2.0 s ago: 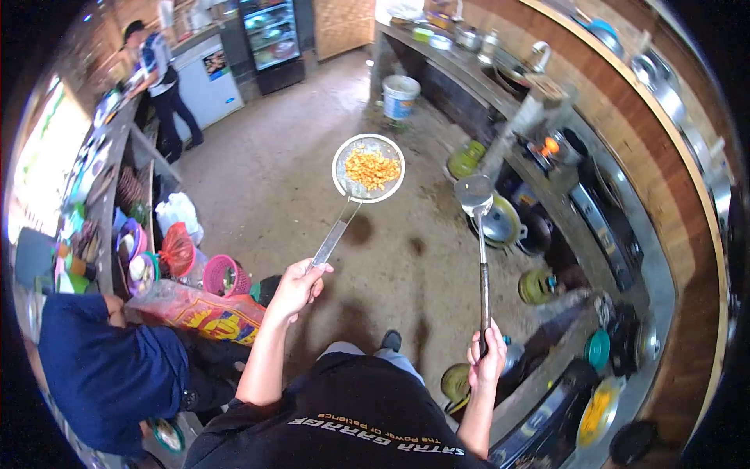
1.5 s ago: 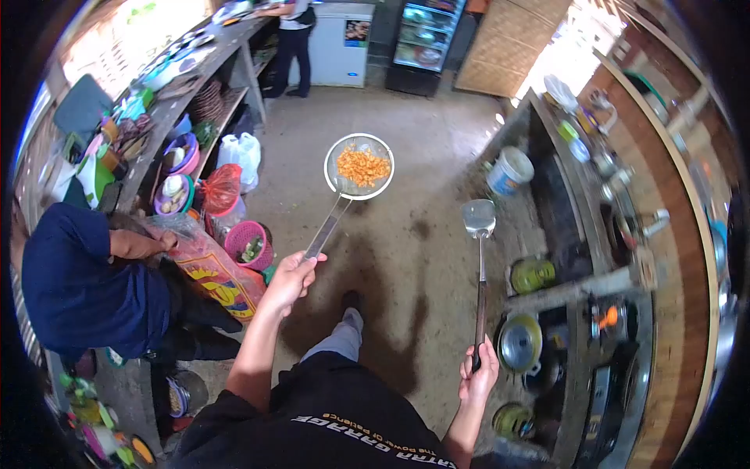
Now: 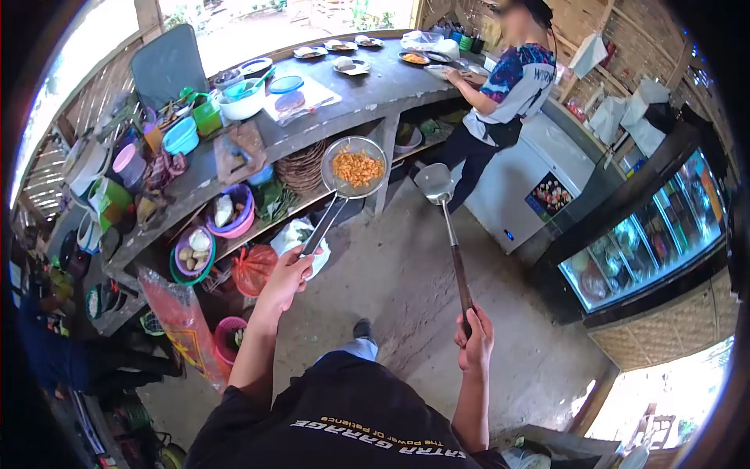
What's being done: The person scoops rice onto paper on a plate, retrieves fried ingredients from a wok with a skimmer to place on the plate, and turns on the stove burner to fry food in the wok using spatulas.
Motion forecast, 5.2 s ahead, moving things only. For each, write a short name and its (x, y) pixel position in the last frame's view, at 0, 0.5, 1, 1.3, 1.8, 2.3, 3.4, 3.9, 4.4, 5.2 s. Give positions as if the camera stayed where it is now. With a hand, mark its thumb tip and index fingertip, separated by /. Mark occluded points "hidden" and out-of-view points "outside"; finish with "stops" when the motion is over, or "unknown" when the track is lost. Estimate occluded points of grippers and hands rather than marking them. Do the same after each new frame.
wire mesh skimmer: (343, 190) (361, 88) (353, 61) (344, 56) stops
metal spatula with dark wooden handle: (454, 244) (435, 122) (409, 67) (389, 57) (377, 53) stops
portion of golden fried food pieces: (356, 169) (370, 75) (359, 52) (350, 48) (346, 47) (349, 47) stops
left hand: (313, 258)/(321, 254) (348, 124)/(351, 127) (345, 84)/(348, 88) (333, 75)/(335, 80) (326, 70)/(327, 75) stops
right hand: (472, 311)/(468, 299) (461, 159)/(454, 155) (434, 90)/(430, 88) (410, 75)/(409, 73) (397, 67)/(397, 66) stops

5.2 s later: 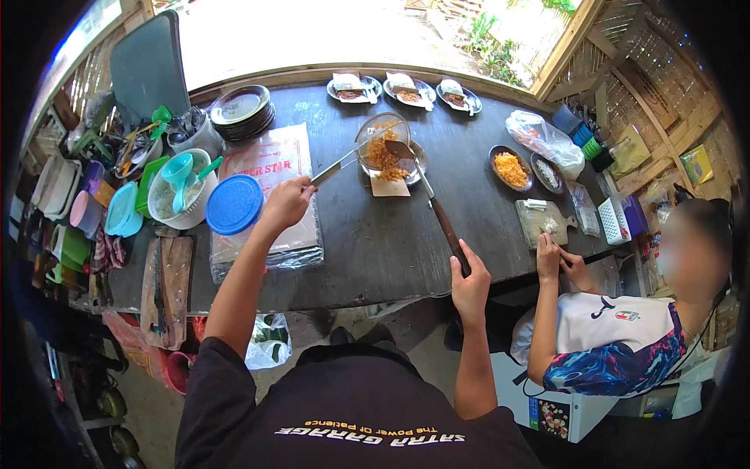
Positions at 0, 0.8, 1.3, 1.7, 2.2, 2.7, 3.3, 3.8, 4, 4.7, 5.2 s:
metal spatula with dark wooden handle: (431, 197) (433, 195) (433, 196) (431, 198) (432, 197) (433, 195) (428, 196) (422, 198) (427, 198) (439, 186) (443, 175)
portion of golden fried food pieces: (384, 156) (383, 157) (384, 160) (386, 164) (387, 166) stops
left hand: (313, 188)/(311, 191) (310, 185)/(307, 188) (310, 184)/(308, 186) (310, 181)/(307, 184) (313, 182)/(308, 184) (314, 180)/(309, 182) (313, 178)/(308, 180) stops
right hand: (456, 258)/(463, 242) (456, 256)/(464, 240) (457, 259)/(463, 242) (457, 259)/(463, 242) (457, 258)/(463, 240) (458, 257)/(465, 237) (455, 257)/(462, 238) (452, 259)/(457, 238) (455, 260)/(459, 240) (458, 251)/(466, 229) (460, 244)/(469, 222)

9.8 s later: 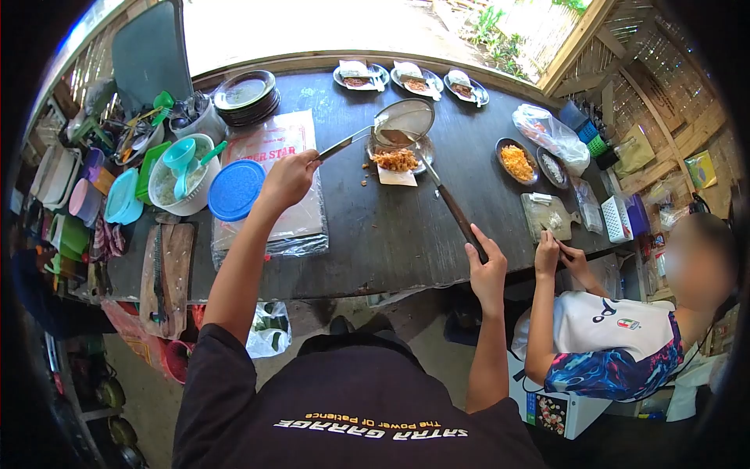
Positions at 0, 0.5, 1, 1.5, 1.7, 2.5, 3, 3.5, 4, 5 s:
wire mesh skimmer: (381, 125) (372, 117) (364, 117) (361, 120) (362, 119) (360, 121) (359, 122) (355, 123) (352, 119) (373, 131)
metal spatula with dark wooden handle: (439, 185) (443, 197) (438, 190) (435, 195) (430, 193) (419, 189) (439, 194) (448, 191) stops
right hand: (469, 246)/(475, 226) (478, 258)/(481, 237) (471, 251)/(475, 230) (469, 255)/(473, 234) (464, 252)/(467, 231) (452, 248)/(456, 229) (472, 256)/(476, 237) (471, 249)/(476, 232) (471, 248)/(477, 230) (466, 254)/(473, 237)

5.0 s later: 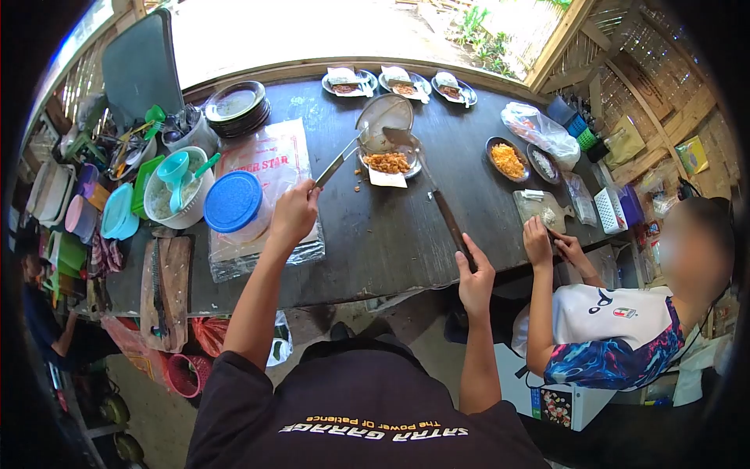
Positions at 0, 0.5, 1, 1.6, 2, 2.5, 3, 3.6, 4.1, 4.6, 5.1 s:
wire mesh skimmer: (363, 137) (361, 130) (365, 133) (357, 134) (343, 136) (287, 265) outside outside hidden hidden hidden
metal spatula with dark wooden handle: (435, 191) (433, 199) (441, 204) (438, 203) (444, 208) (431, 296) (325, 429) outside outside (107, 459) (73, 416)
left hand: (317, 189)/(315, 190) (322, 189)/(324, 190) (325, 189)/(326, 192) (318, 194)/(320, 194) (309, 216)/(319, 216) (309, 405)/(310, 397) outside outside unknown
right hand: (461, 254)/(467, 237) (459, 262)/(465, 245) (460, 266)/(468, 249) (456, 265)/(464, 248) (464, 270)/(457, 260) (466, 367)/(459, 355) outside/(372, 462) outside outside unknown

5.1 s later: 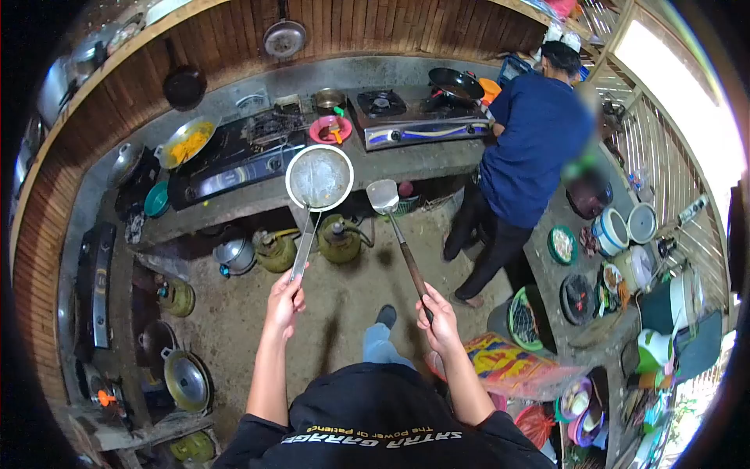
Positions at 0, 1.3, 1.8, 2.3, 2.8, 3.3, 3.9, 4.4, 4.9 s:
wire mesh skimmer: (315, 205) (438, 88) (446, 93) (447, 97) (447, 97) hidden hidden hidden hidden
metal spatula with dark wooden handle: (403, 244) (463, 103) (460, 104) (460, 106) (460, 106) hidden hidden hidden hidden
left hand: (299, 275)/(306, 265) (432, 82)/(426, 78) (438, 88)/(427, 86) (438, 78)/(427, 74) (419, 242)/(417, 243) (429, 355)/(428, 352) outside outside outside
right hand: (425, 297)/(423, 283) (457, 104)/(463, 96) (450, 99)/(459, 97) (461, 108)/(466, 114) (432, 301)/(432, 305) (341, 457)/(343, 455) outside outside outside

